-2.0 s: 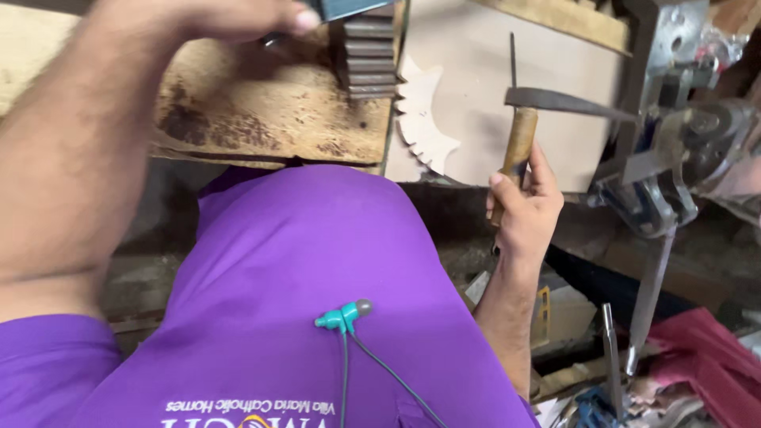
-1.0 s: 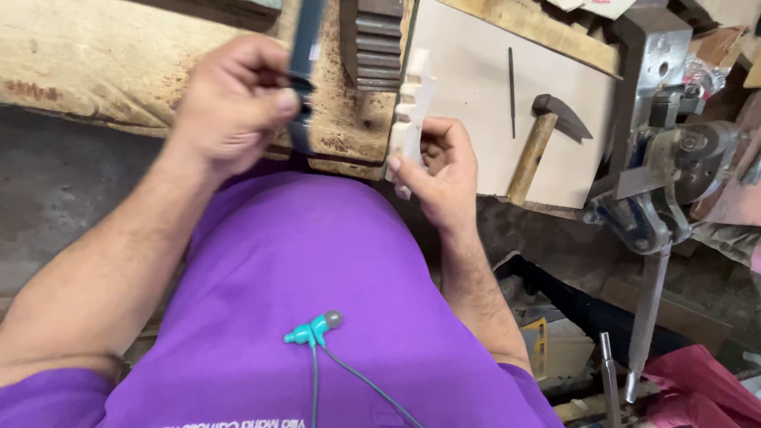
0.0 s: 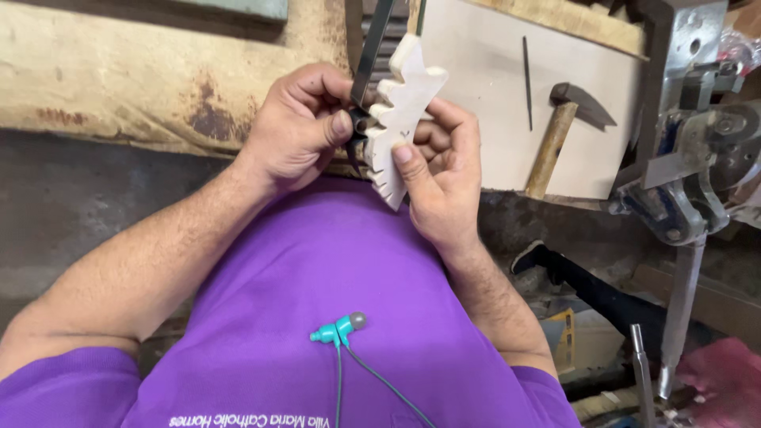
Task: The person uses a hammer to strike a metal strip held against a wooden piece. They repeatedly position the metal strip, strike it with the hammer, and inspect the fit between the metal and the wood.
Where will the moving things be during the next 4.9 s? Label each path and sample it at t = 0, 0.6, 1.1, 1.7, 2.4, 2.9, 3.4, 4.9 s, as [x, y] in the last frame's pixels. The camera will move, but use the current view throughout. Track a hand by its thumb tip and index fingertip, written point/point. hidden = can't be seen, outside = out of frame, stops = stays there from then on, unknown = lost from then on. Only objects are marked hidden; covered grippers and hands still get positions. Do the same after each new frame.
bent blue steel strip: [371, 50] [376, 42] [368, 58] [354, 75] [321, 93] [196, 107] [184, 129] [386, 97]
notched curved wooden piece: [400, 119] [393, 121] [394, 129] [389, 136] [389, 147] [382, 168] [375, 171] [410, 139]
left hand: [350, 119]/[356, 96] [361, 124]/[358, 105] [359, 118]/[362, 108] [363, 125]/[357, 116] [355, 136]/[310, 116] [313, 181]/[329, 168] [324, 200]/[355, 182] [396, 155]/[394, 113]
right hand: [399, 147]/[423, 99] [390, 151]/[418, 106] [357, 168]/[421, 116] [366, 176]/[415, 115] [381, 170]/[412, 131] [384, 194]/[393, 146] [384, 195]/[386, 149] [382, 165]/[428, 130]

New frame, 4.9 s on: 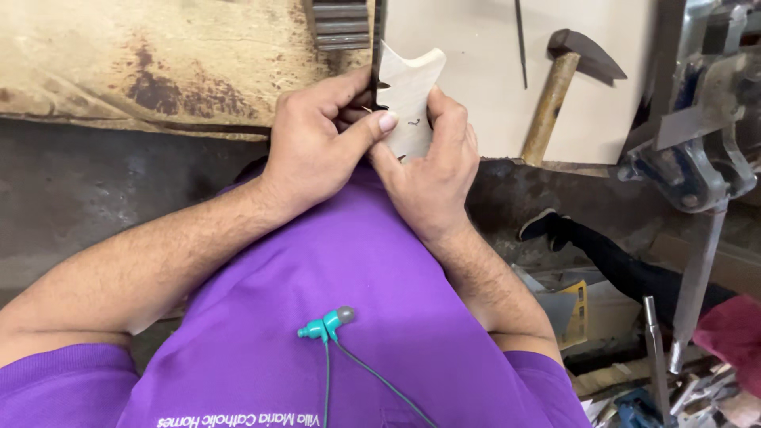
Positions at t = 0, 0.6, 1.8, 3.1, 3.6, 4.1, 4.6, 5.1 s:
bent blue steel strip: [377, 53] [407, 106] [453, 14] outside outside outside outside [467, 7]
notched curved wooden piece: [405, 101] [457, 217] [450, 68] [435, 45] [434, 45] [434, 45] [436, 41] [453, 62]
thin dark metal file: [521, 38] [521, 38] [521, 38] [469, 14] [472, 14] [471, 13] [515, 40] [555, 37]
left hand: [390, 120]/[388, 72] [413, 232]/[401, 198] [436, 95]/[412, 32] [442, 64]/[413, 27] [441, 64]/[415, 25] [438, 65]/[414, 32] [435, 73]/[401, 25] [426, 49]/[422, 41]
right hand: [377, 132]/[426, 90] [431, 234]/[464, 200] [449, 117]/[462, 78] [465, 15]/[475, 16] [464, 14]/[473, 14] [464, 13]/[473, 13] [505, 49]/[520, 37] [509, 85]/[516, 77]

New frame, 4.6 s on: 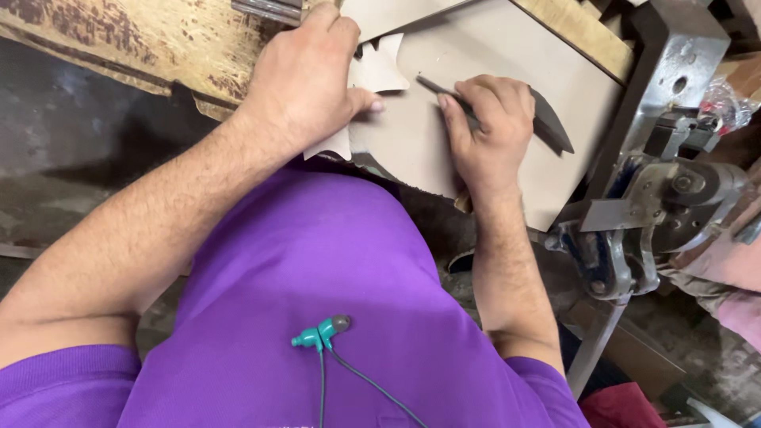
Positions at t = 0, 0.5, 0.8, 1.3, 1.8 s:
hammer with wooden handle: [523, 119] [523, 119] [523, 119] [523, 119] [539, 125]
bent blue steel strip: [402, 27] [413, 47] [461, 109] [453, 110] [354, 16]
notched curved wooden piece: [366, 78] [379, 107] [430, 98] stops
thin dark metal file: [449, 96] [484, 107] stops
left hand: [373, 103]/[343, 45] [364, 78]/[362, 69] [394, 151]/[396, 135] [413, 173]/[431, 128] outside
right hand: [445, 97]/[461, 90] [441, 136]/[449, 130] [461, 131]/[462, 111] [408, 159]/[419, 151] [512, 145]/[540, 152]

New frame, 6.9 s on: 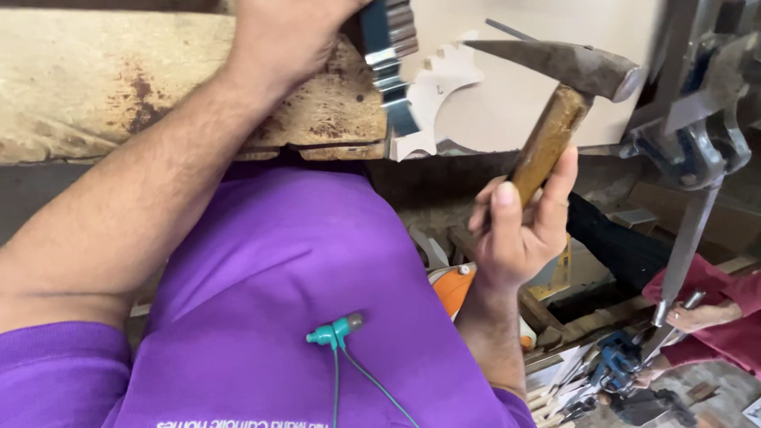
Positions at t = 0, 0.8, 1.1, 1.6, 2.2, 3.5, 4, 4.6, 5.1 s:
bent blue steel strip: hidden [246, 5] [311, 43] [398, 43] [389, 67] [385, 85] [367, 91] [365, 85] [380, 73]
notched curved wooden piece: [430, 93] [453, 79] [474, 108] [416, 146] [415, 151] [420, 137] [401, 161] [395, 162] [410, 165]
right hand: [501, 189]/[562, 148] [410, 116]/[456, 104] [423, 159]/[461, 126] [380, 229]/[436, 124] [396, 216]/[436, 127] [417, 185]/[442, 120] [401, 209]/[423, 149] [380, 221]/[422, 149] [360, 208]/[427, 151]

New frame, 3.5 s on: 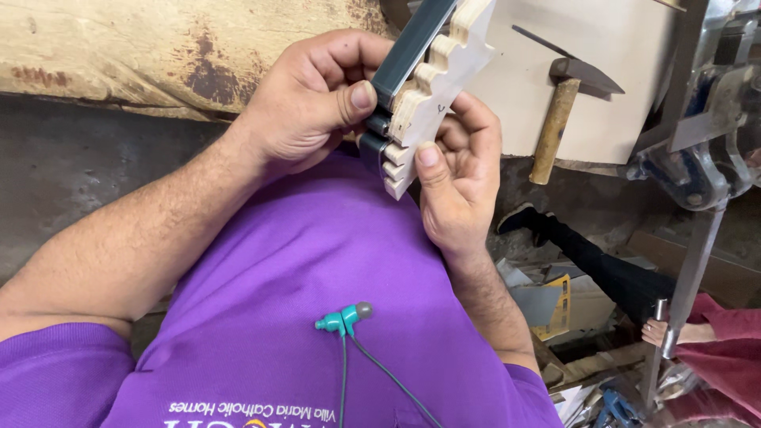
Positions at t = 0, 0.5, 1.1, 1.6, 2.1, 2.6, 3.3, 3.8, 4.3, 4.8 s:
hammer with wooden handle: [559, 114] [559, 114] [559, 114] [559, 114] [559, 114] [559, 114] [559, 114] [536, 126] [577, 143] [467, 138]
bent blue steel strip: [410, 50] [396, 49] [393, 49] [405, 44] [417, 42] [402, 35] [436, 27] outside [390, 10] [400, 21]
notched curved wooden piece: [435, 97] [417, 119] [412, 119] [425, 123] [426, 126] [462, 107] [464, 90] [465, 71] stops
left hand: [372, 93]/[399, 69] [364, 86]/[391, 66] [370, 90]/[394, 62] [381, 94]/[387, 88] [387, 96]/[395, 96] [374, 79]/[382, 82] [383, 65]/[406, 28] outside outside outside
right hand: [428, 148]/[452, 98] [412, 172]/[434, 122] [392, 181]/[434, 120] [374, 171]/[439, 116] [381, 164]/[446, 126] [410, 145]/[470, 108] [440, 23]/[441, 31] [524, 123]/[549, 118] [530, 173]/[549, 150] [443, 184]/[493, 137]

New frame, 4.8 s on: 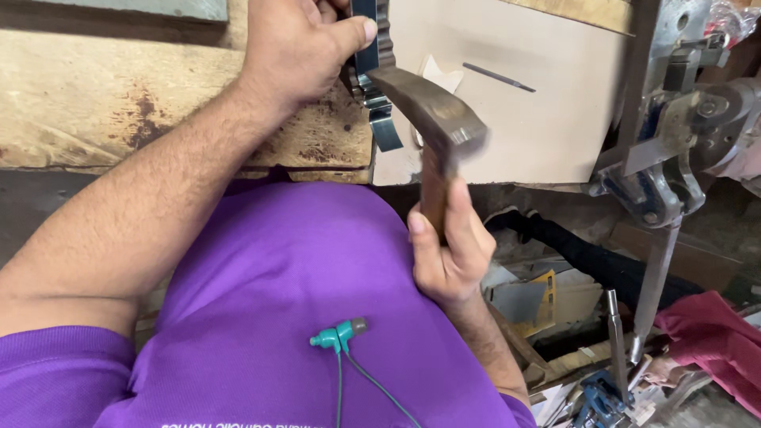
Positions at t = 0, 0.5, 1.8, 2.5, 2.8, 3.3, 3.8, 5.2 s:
hammer with wooden handle: [440, 172] [448, 166] [446, 153] [455, 187] [464, 181] [535, 139] [522, 132] [522, 132]
bent blue steel strip: [366, 50] [373, 52] [373, 55] [371, 57] [370, 58] [353, 61] [291, 81] [269, 120]
notched curved wooden piece: [438, 76] [438, 76] [438, 76] [438, 76] [438, 76] [438, 76] [438, 76] [318, 145]
left hand: [369, 27]/[361, 11] [373, 25]/[361, 12] [373, 30]/[364, 20] [375, 29]/[362, 25] [372, 29]/[362, 24] [346, 38]/[333, 16] [284, 119]/[298, 0] [230, 182]/[283, 132]
right hand: [422, 214]/[465, 174] [434, 215]/[476, 180] [435, 213]/[475, 173] [428, 218]/[469, 186] [433, 215]/[479, 183] [508, 179]/[550, 154] [456, 155]/[491, 118] [312, 234]/[339, 151]

